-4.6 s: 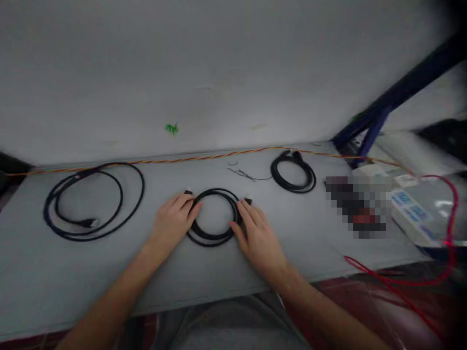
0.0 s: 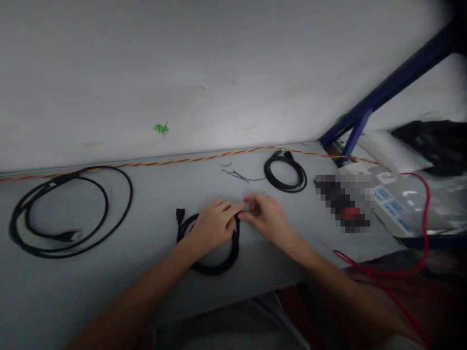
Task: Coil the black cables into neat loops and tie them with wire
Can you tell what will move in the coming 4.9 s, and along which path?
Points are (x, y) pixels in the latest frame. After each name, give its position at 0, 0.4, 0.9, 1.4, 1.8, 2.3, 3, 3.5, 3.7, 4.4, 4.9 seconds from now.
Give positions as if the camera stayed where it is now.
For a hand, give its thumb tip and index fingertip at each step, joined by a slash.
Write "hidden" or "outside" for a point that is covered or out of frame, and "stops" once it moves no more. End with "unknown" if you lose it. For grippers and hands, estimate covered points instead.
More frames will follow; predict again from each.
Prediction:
coiled black HDMI cable: (209, 243) (207, 242) (205, 241) (210, 240) (227, 241) (237, 230) (234, 224) (234, 224) stops
short black twist tie: (236, 175) (236, 175) (236, 175) (236, 175) (236, 175) (236, 175) (245, 176) (242, 179) (238, 184) (237, 188) (224, 190)
right hand: (240, 212)/(244, 203) (258, 251)/(239, 255) (220, 283)/(216, 271) (228, 236)/(230, 228) (238, 215)/(229, 210) (248, 178)/(248, 178) (252, 175)/(249, 176) (250, 181)/(246, 180) (247, 184)/(245, 186) (244, 189)/(241, 188) (235, 199)/(229, 198)

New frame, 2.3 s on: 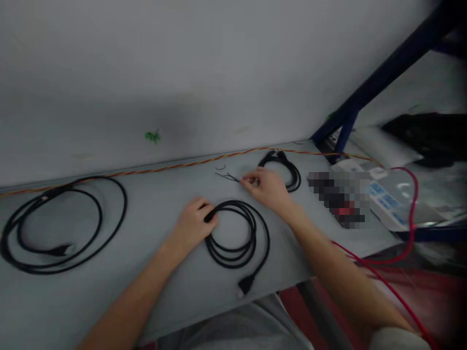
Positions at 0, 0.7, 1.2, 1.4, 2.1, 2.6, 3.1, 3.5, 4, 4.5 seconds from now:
coiled black HDMI cable: (234, 234) (231, 228) (230, 228) (231, 228) (231, 228) (229, 225) (229, 224) (228, 221) (231, 225) (228, 228)
short black twist tie: (231, 177) (239, 180) (236, 184) (232, 189) (231, 193) (219, 195) (222, 207) (219, 211) (215, 203) (218, 201)
left hand: (215, 213)/(218, 211) (210, 209)/(213, 207) (210, 208)/(213, 207) (211, 208)/(213, 207) (211, 208)/(214, 206) (209, 207)/(211, 206) (211, 209)/(211, 209) (209, 206)/(210, 206) (213, 209)/(216, 201) (215, 211)/(217, 203)
right hand: (243, 181)/(243, 181) (246, 178)/(243, 178) (244, 184)/(241, 183) (242, 187)/(241, 189) (239, 192)/(237, 191) (230, 203)/(225, 202) (229, 210)/(222, 212) (226, 218)/(220, 220) (221, 212)/(215, 213) (224, 208)/(220, 199)

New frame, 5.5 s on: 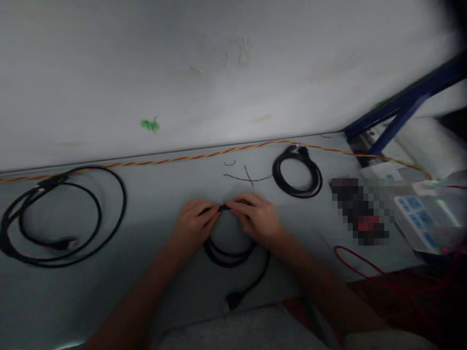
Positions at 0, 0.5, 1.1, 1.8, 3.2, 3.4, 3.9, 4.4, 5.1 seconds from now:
left hand: (219, 214)/(221, 209) (219, 214)/(222, 209) (217, 213)/(221, 209) (216, 214)/(218, 215) (215, 203)/(213, 207) (216, 208)/(216, 214) (216, 224)/(220, 215) (215, 230)/(217, 217) (218, 210)/(220, 208)
right hand: (234, 209)/(224, 204) (235, 219)/(228, 213) (227, 213)/(224, 214) (220, 204)/(217, 198) (224, 215)/(217, 213) (223, 214)/(216, 212) (225, 213)/(216, 212) (229, 214)/(217, 211) (229, 213)/(215, 210)

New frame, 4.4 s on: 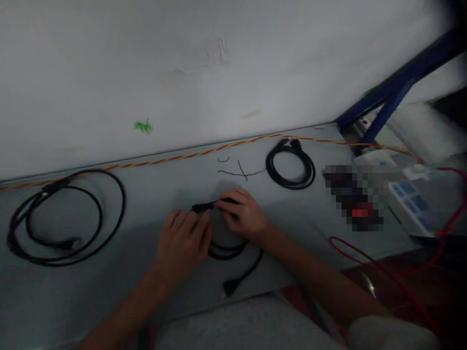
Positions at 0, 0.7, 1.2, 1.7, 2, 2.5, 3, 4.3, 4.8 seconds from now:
coiled black HDMI cable: (225, 230) (224, 230) (224, 230) (200, 224) (184, 234) (184, 236) (190, 234) (213, 233) (213, 228)
short black twist tie: (242, 171) (242, 171) (242, 171) (242, 171) (242, 171) (240, 171) (237, 175) (229, 223) (223, 211)
left hand: (211, 224)/(212, 212) (213, 206)/(216, 204) (211, 212)/(215, 203) (176, 220)/(173, 208) (155, 248)/(147, 235) (186, 211)/(189, 203) (184, 207)/(193, 204) (189, 222)/(193, 221) (192, 229)/(192, 224)
right hand: (224, 209)/(212, 206) (224, 208)/(211, 206) (225, 208)/(212, 206) (248, 205)/(239, 198) (254, 190)/(247, 185) (243, 181)/(245, 176) (252, 176)/(248, 172) (245, 220)/(238, 225) (236, 220)/(230, 219)

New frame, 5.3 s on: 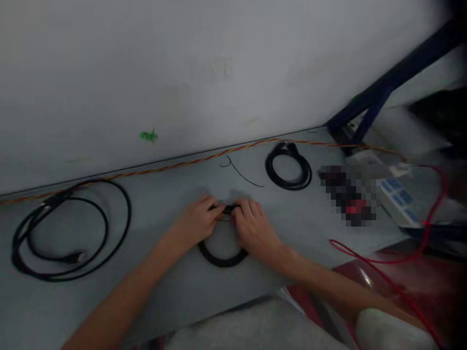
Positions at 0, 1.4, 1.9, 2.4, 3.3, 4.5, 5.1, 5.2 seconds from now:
coiled black HDMI cable: (225, 235) (230, 233) (230, 234) (230, 234) (232, 233) (234, 232) stops
short black twist tie: (225, 218) (223, 205) (221, 202) (222, 203) (229, 201) (228, 202) stops
left hand: (221, 213)/(228, 207) (222, 213)/(229, 208) (222, 213)/(227, 208) (222, 213)/(227, 208) (216, 200)/(222, 198) (222, 206)/(225, 203) (223, 216)/(232, 209) (223, 216)/(232, 210)
right hand: (242, 218)/(234, 218) (232, 216)/(226, 213) (231, 200)/(230, 199) (231, 211)/(225, 203) (232, 210)/(226, 202) (231, 210)/(226, 203) stops

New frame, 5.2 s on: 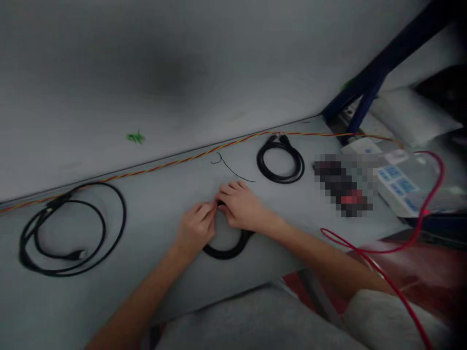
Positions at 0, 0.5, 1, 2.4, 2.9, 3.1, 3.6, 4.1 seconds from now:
coiled black HDMI cable: (225, 230) (224, 231) (226, 232) (292, 150) (279, 163) stops
loosely looped black HDMI cable: (71, 228) (71, 228) (71, 228) (71, 228) (71, 228) (73, 233) (119, 236) (177, 236)
left hand: (213, 213)/(222, 207) (213, 216)/(220, 211) (211, 219)/(216, 208) (183, 255)/(181, 240) (168, 258)/(166, 244) (120, 244)/(106, 233) (164, 247)/(165, 240) (142, 237)/(142, 225)
right hand: (222, 207)/(218, 204) (225, 205)/(218, 204) (224, 197)/(216, 194) (350, 146)/(314, 158) (284, 173)/(278, 169) (276, 182)/(274, 167) (228, 181)/(227, 177) (201, 207)/(196, 200)

